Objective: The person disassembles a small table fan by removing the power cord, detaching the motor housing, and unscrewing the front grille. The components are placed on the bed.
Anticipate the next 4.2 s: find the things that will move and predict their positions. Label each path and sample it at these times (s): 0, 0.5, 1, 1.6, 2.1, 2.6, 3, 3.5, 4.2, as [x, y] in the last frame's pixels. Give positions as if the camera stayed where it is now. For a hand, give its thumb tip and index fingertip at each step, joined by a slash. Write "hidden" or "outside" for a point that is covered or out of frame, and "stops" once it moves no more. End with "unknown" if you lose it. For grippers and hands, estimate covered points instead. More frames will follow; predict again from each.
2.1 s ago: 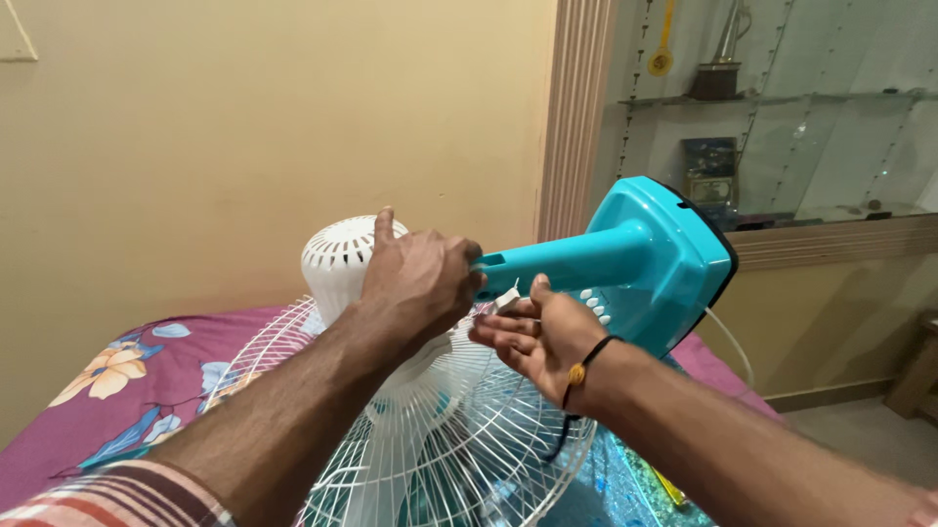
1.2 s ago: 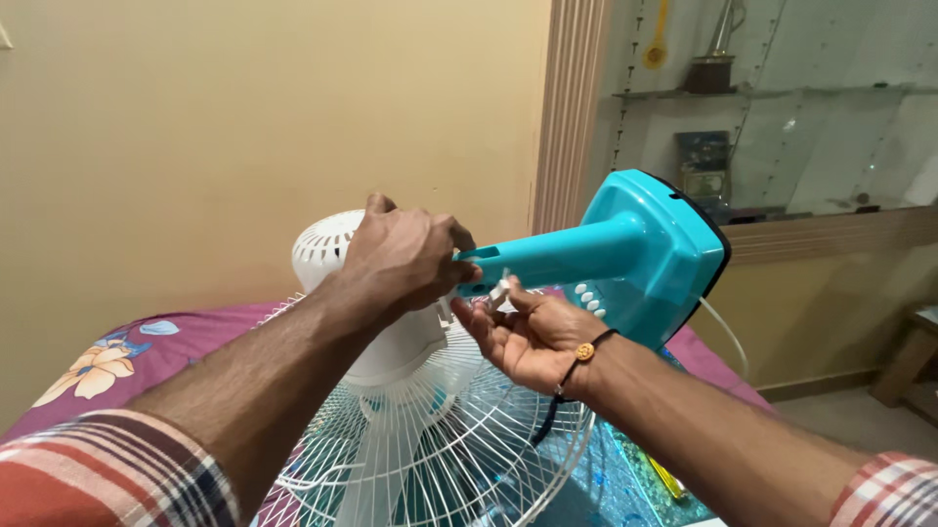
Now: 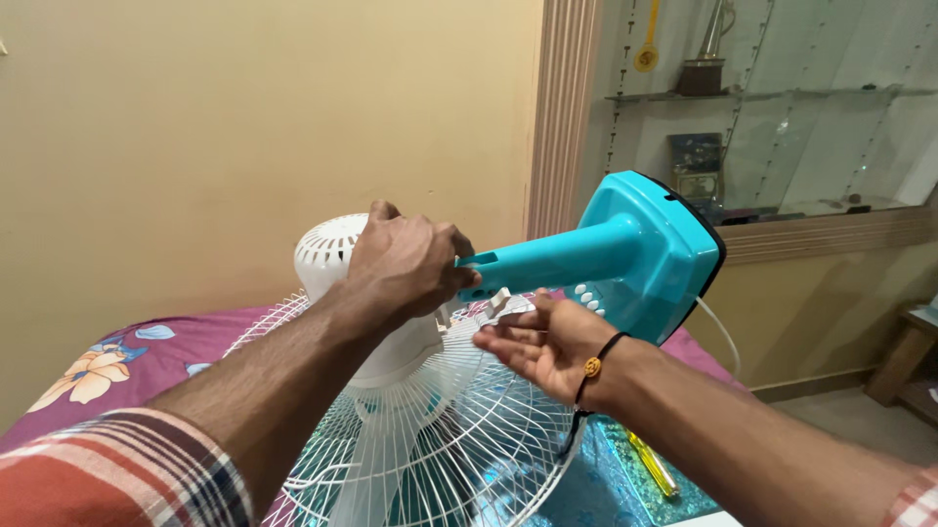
small white knob bolt: [498, 300] [487, 300] [499, 296] [496, 300] [482, 311] [498, 303] [493, 301] [482, 307] [496, 301]
right hand: [538, 293]/[502, 321] [496, 299]/[483, 310] [485, 305]/[507, 298] [516, 286]/[499, 306] [492, 303]/[487, 309] [484, 313]/[511, 306] [520, 282]/[489, 311] [489, 299]/[480, 308] [485, 308]/[506, 306]

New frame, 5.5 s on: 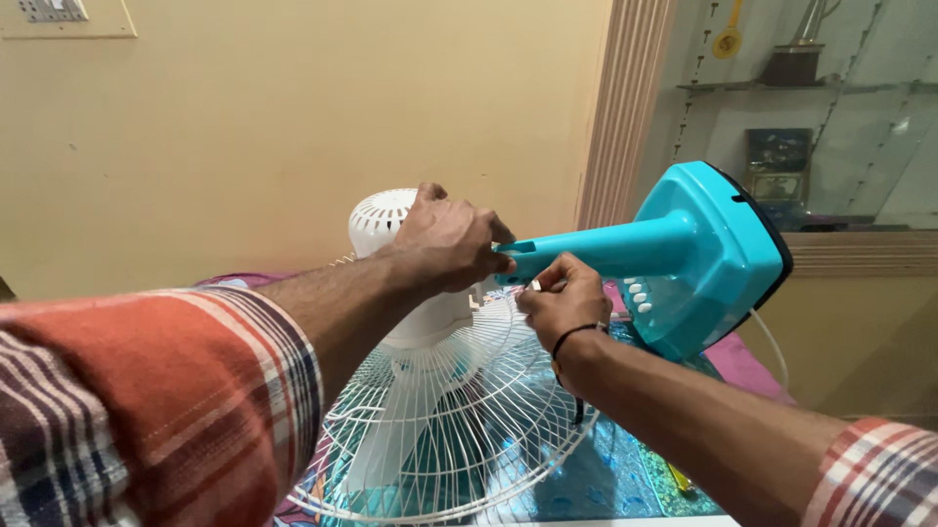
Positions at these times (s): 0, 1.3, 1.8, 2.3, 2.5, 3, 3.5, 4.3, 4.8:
small white knob bolt: [533, 287] [528, 295] [535, 291] [526, 292] [529, 299] [531, 291] [527, 297] [609, 329] [662, 409]
right hand: [518, 298]/[537, 292] [546, 285]/[542, 290] [519, 295]/[532, 295] [519, 285]/[535, 291] [546, 286]/[525, 304] [519, 297]/[536, 292] [534, 298]/[519, 308] [620, 320]/[621, 321] [681, 404]/[680, 400]

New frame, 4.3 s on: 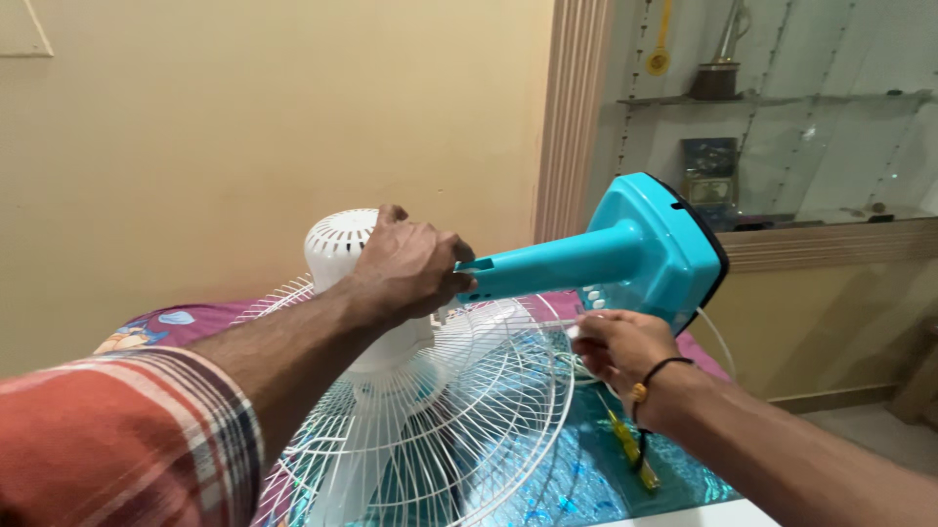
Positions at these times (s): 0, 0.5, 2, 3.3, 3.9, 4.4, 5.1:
turquoise and white table fan: [460, 287] [458, 285] [466, 282] [450, 282] [460, 284] [466, 285] [486, 279]
small white knob bolt: [573, 334] [628, 409] [604, 436] stops
white wire front grille with turquoise hub: [396, 439] [396, 439] [396, 439] [396, 439] [379, 438] [374, 443] [373, 428]
left hand: [469, 285]/[464, 272] [468, 285]/[464, 268] [455, 275]/[468, 234] [262, 367]/[205, 344] [223, 390]/[228, 417] [198, 376]/[223, 374] [200, 390]/[237, 377]
right hand: [583, 324]/[584, 325] [645, 402]/[644, 398] [557, 299]/[559, 289] [540, 330]/[521, 237] [464, 524]/[455, 390] outside/[445, 411] outside/[424, 407]

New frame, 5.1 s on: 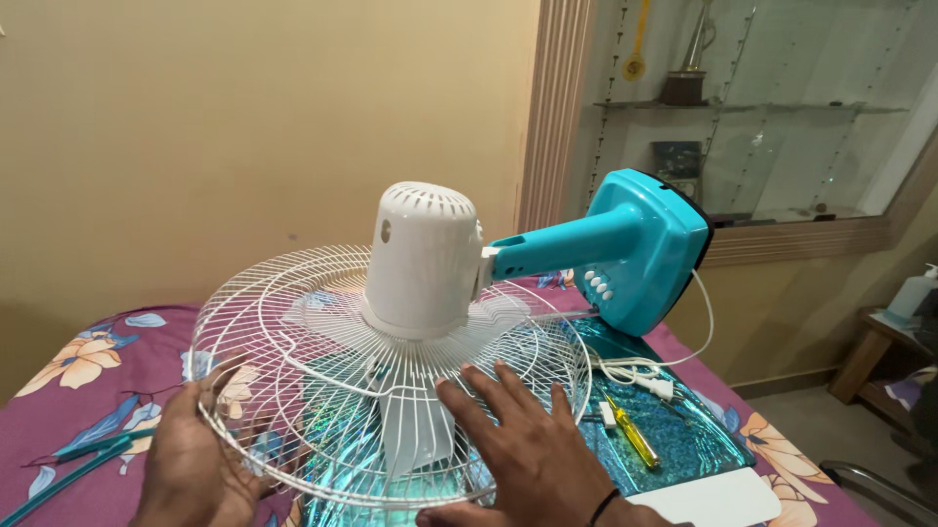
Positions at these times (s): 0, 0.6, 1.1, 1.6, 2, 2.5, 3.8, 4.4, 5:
turquoise and white table fan: [491, 266] [493, 272] [491, 265] [492, 272] [502, 271] [505, 268] [497, 287] [492, 278] [498, 283]
white wire front grille with turquoise hub: [399, 408] [403, 413] [400, 397] [402, 393] [417, 386] [421, 381] [404, 409] [414, 397] [409, 396]
left hand: [196, 390]/[234, 375] [206, 393]/[268, 371] [212, 371]/[267, 373] [190, 360]/[278, 339] [244, 396]/[256, 375] [285, 394]/[252, 369] [207, 387]/[200, 363] [224, 399]/[226, 378] [196, 389]/[203, 369]
right hand: [432, 522]/[444, 387] [402, 526]/[435, 389] [413, 506]/[439, 377] [432, 486]/[440, 377] [444, 474]/[442, 374] [445, 465]/[447, 367] [485, 474]/[462, 393] [540, 391]/[512, 360] [530, 424]/[510, 382]

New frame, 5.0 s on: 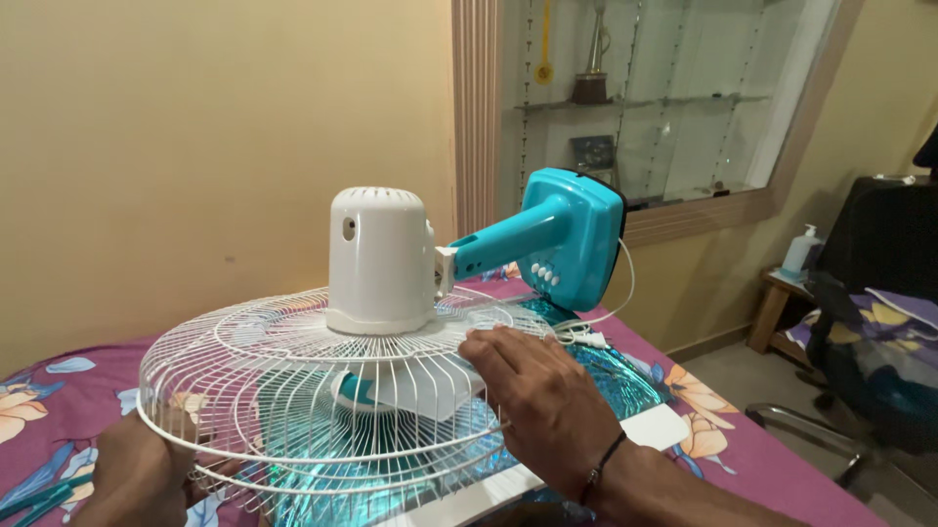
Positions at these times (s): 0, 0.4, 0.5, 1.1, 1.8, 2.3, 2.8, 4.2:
turquoise and white table fan: [448, 266] [441, 266] [438, 263] [444, 274] [445, 267] [469, 276] [486, 284] [439, 231]
white wire front grille with turquoise hub: [374, 392] [367, 396] [366, 395] [365, 411] [363, 406] [375, 398] [406, 412] [360, 368]
left hand: [145, 412]/[150, 392] [136, 408]/[146, 389] [133, 407]/[144, 388] [123, 394]/[141, 375] [105, 403]/[132, 382] [144, 379]/[172, 361] [223, 414]/[234, 394] [165, 358]/[151, 344]
right hand: [490, 386]/[468, 349] [472, 474]/[449, 366] [483, 465]/[460, 350] [540, 277]/[540, 220] [523, 275]/[510, 233] [544, 295]/[546, 249] [556, 315]/[566, 265] [534, 261]/[523, 193]

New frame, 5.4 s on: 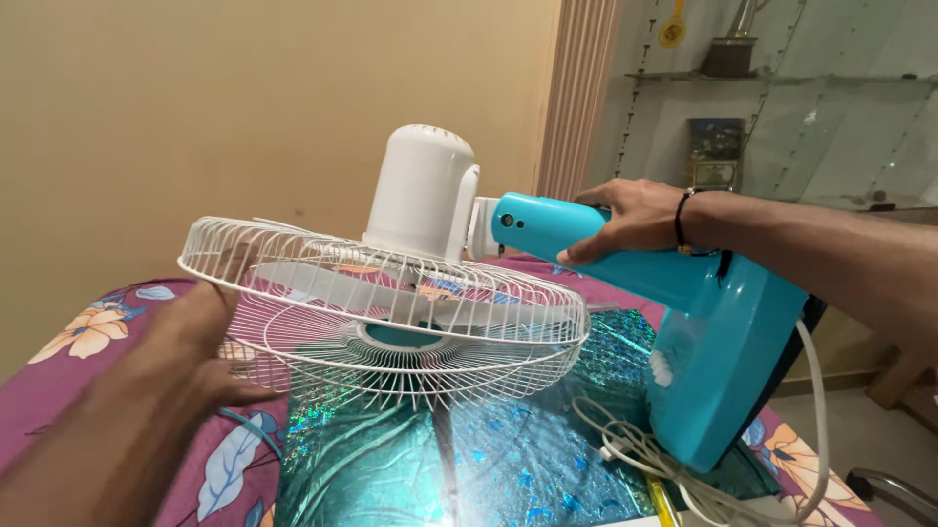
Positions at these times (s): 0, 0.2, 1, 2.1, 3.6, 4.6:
turquoise and white table fan: [491, 228] [487, 230] [476, 234] [456, 235] [487, 214] [507, 210]
white wire front grille with turquoise hub: [402, 338] [403, 339] [392, 333] [372, 337] [329, 325] [338, 371]
left hand: [187, 344]/[177, 332] [175, 363]/[165, 351] [193, 355]/[185, 345] [219, 313]/[212, 303] [158, 261]/[133, 209] [135, 363]/[111, 336]
right hand: [569, 268]/[580, 219] [570, 268]/[587, 212] [641, 283]/[646, 217] [657, 305]/[700, 307] [671, 259]/[707, 269] [690, 261]/[718, 281]

